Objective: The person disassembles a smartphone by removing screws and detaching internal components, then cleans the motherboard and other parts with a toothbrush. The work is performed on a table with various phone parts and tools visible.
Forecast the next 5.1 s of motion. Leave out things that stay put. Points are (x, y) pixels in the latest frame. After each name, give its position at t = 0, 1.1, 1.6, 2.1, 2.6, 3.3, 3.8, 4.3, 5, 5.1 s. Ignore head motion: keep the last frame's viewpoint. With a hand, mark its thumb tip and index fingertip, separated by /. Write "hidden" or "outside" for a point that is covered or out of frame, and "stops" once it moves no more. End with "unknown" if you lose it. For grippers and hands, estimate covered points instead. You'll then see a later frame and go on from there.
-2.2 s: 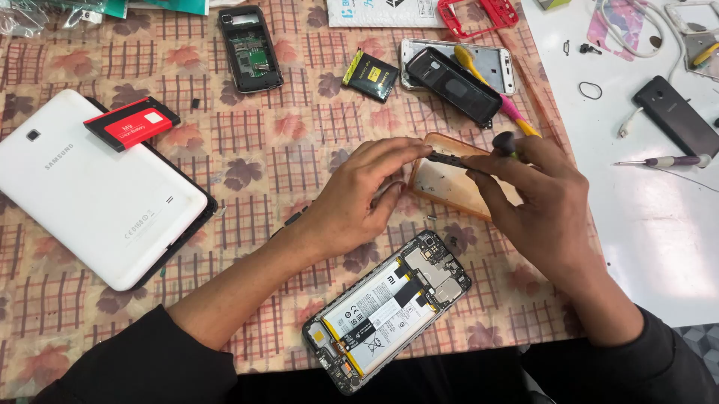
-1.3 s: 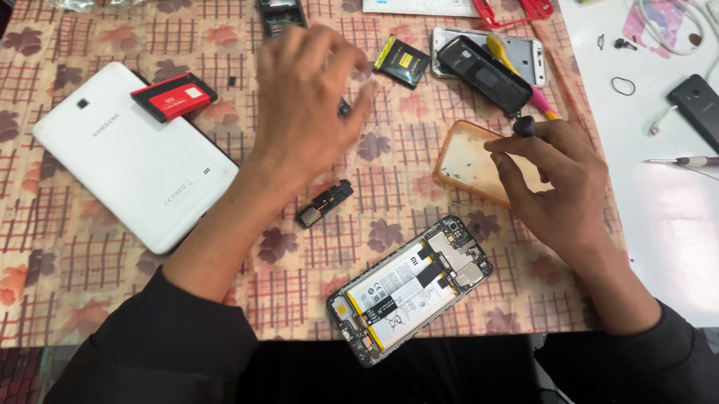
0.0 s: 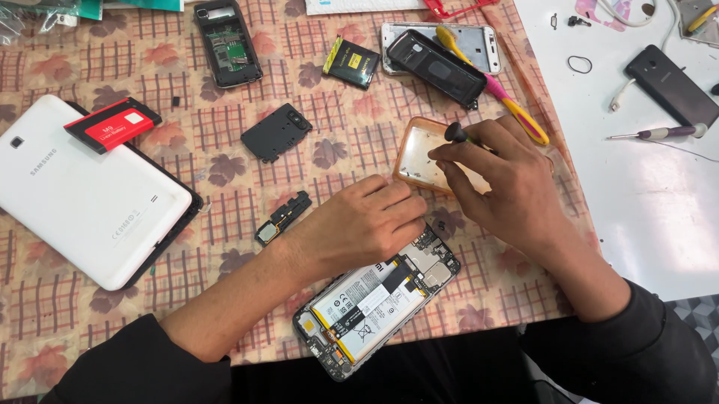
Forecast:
green and black screwdriver: (462, 136) (457, 140) (453, 144) (456, 140) (475, 125) (446, 292) (414, 331) (414, 325) (419, 329) (420, 328)
opened Mi smartphone: (376, 301) (376, 301) (376, 301) (376, 301) (347, 320) (335, 291) stops
phone motherboard with silver shields: (429, 259) (429, 259) (429, 259) (429, 259) (421, 274) (370, 231) (368, 232) (369, 234) stops
left hand: (404, 230)/(403, 228) (407, 224)/(420, 208) (411, 224)/(420, 206) (426, 317)/(448, 254) (410, 289)/(446, 243) (364, 194)/(386, 190) (362, 203)/(393, 200) (368, 205)/(395, 200) stops
right hand: (449, 168)/(440, 153) (447, 171)/(437, 158) (444, 175)/(435, 162) (446, 170)/(437, 158) (475, 156)/(448, 140) (451, 281)/(409, 256) (420, 340)/(423, 340) (426, 334)/(430, 333) (429, 312)/(423, 325) (425, 310)/(423, 317)

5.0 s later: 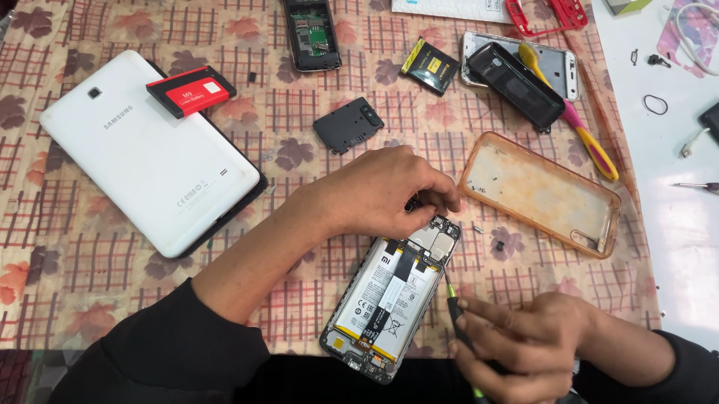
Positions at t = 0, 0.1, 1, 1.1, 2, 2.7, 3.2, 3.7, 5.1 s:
green and black screwdriver: (464, 340) (464, 339) (473, 332) (478, 334) (468, 301) (497, 299) (492, 303) (458, 285) (509, 291)
left hand: (424, 211)/(453, 207) (422, 211)/(449, 206) (408, 255)/(443, 217) (409, 251)/(446, 218) (413, 242)/(443, 218) (413, 231)/(434, 226) (416, 233)/(439, 224) (404, 224)/(440, 224) (413, 213)/(433, 213)
right hand: (476, 324)/(468, 337) (473, 322)/(467, 328) (482, 327)/(474, 335) (488, 323)/(484, 331) (456, 312)/(454, 309) (495, 295)/(481, 290) (483, 305)/(468, 296) (462, 303)/(450, 298) (505, 284)/(492, 290)

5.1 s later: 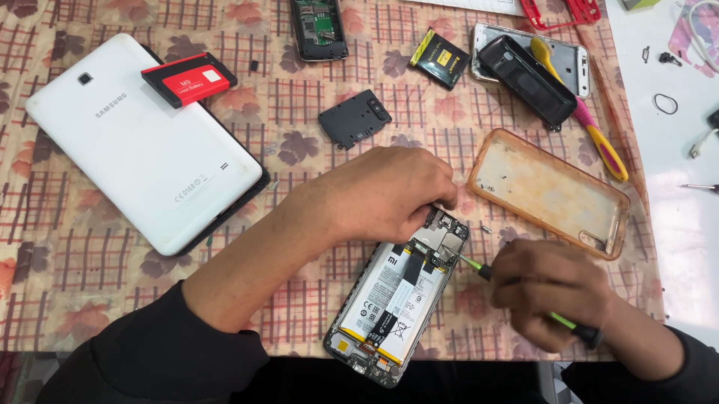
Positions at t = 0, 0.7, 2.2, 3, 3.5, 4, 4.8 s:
green and black screwdriver: (519, 292) (548, 247) (539, 176) (536, 185) (632, 165) (539, 226) (534, 215)
phone motherboard with silver shields: (439, 235) (429, 227) (453, 253) (457, 250) (458, 183) (422, 165) (371, 139)
left hand: (422, 211)/(443, 211) (395, 227)/(418, 196) (415, 253)/(470, 217) (419, 246)/(469, 224) (448, 162)/(472, 163) (383, 131)/(390, 106) (445, 250)/(450, 231)
right hand: (515, 284)/(502, 291) (552, 244)/(528, 247) (539, 180)/(572, 129) (538, 190)/(572, 137) (628, 179)/outside (522, 242)/(580, 198) (502, 239)/(581, 182)

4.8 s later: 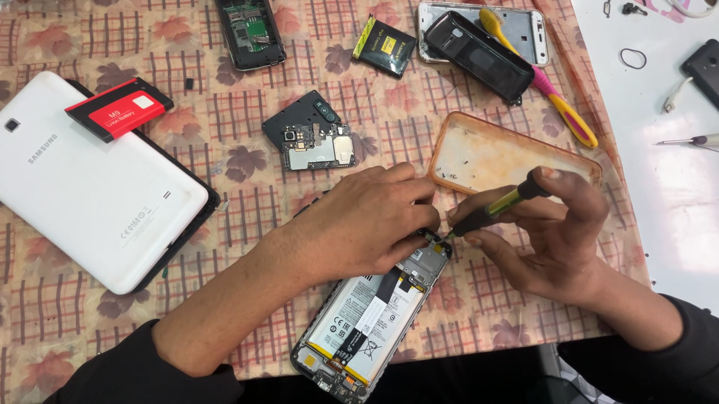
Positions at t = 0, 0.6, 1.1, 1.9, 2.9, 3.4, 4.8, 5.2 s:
green and black screwdriver: (497, 208) (503, 217) (490, 280) (498, 210) (502, 225) (505, 230) (525, 240) (504, 227)
left hand: (416, 250)/(420, 230) (418, 249)/(419, 230) (421, 248)/(415, 232) (417, 252)/(426, 231) (418, 251)/(420, 230) (399, 238)/(423, 225) (398, 239)/(417, 232) (409, 235)/(417, 229)
right hand: (472, 233)/(535, 172) (480, 236)/(553, 194) (466, 266)/(494, 284) (481, 230)/(550, 184) (476, 238)/(548, 214) (480, 246)/(542, 223) (479, 248)/(493, 209) (478, 241)/(540, 211)

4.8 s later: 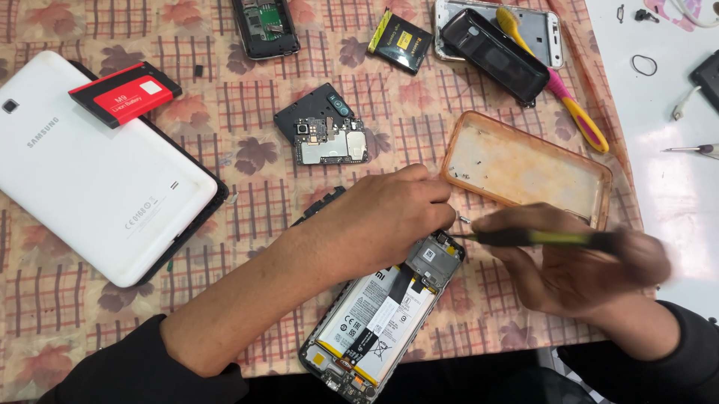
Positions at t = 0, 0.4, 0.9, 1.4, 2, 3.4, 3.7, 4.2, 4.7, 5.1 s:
green and black screwdriver: (537, 238) (520, 224) (518, 237) (515, 234) (529, 230) (508, 225) (522, 236) (513, 241) (510, 240) (514, 236)
right hand: (487, 245)/(510, 206) (489, 238)/(564, 210) (549, 248)/(505, 252) (537, 241)/(486, 243) (500, 242)/(576, 224) (480, 235)/(546, 217) (499, 241)/(583, 227) (487, 251)/(488, 210) (483, 250)/(543, 223) (486, 242)/(568, 217)

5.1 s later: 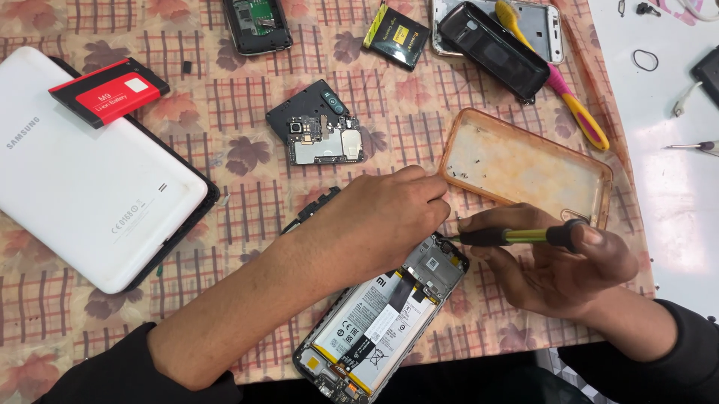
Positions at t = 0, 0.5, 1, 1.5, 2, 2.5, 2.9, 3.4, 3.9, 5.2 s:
green and black screwdriver: (512, 237) (503, 241) (533, 217) (524, 216) (541, 220) (556, 247) (516, 230) (518, 238) (539, 244) (510, 240)
opened Mi smartphone: (380, 314) (379, 314) (383, 288) (382, 285) (382, 286) (385, 287) (384, 287) (385, 286) (385, 287) (389, 291)
left hand: (411, 228)/(418, 224) (408, 228)/(418, 223) (405, 184)/(408, 176) (394, 194)/(406, 185) (410, 218)/(428, 198) (394, 226)/(430, 204) (396, 225)/(421, 204) stops
right hand: (483, 242)/(568, 219) (493, 236)/(474, 201) (497, 233)/(615, 193) (485, 230)/(571, 201) (500, 233)/(613, 215) (503, 241)/(628, 243) (485, 243)/(574, 223) (486, 257)/(580, 239) (497, 252)/(594, 243) (491, 256)/(539, 201)

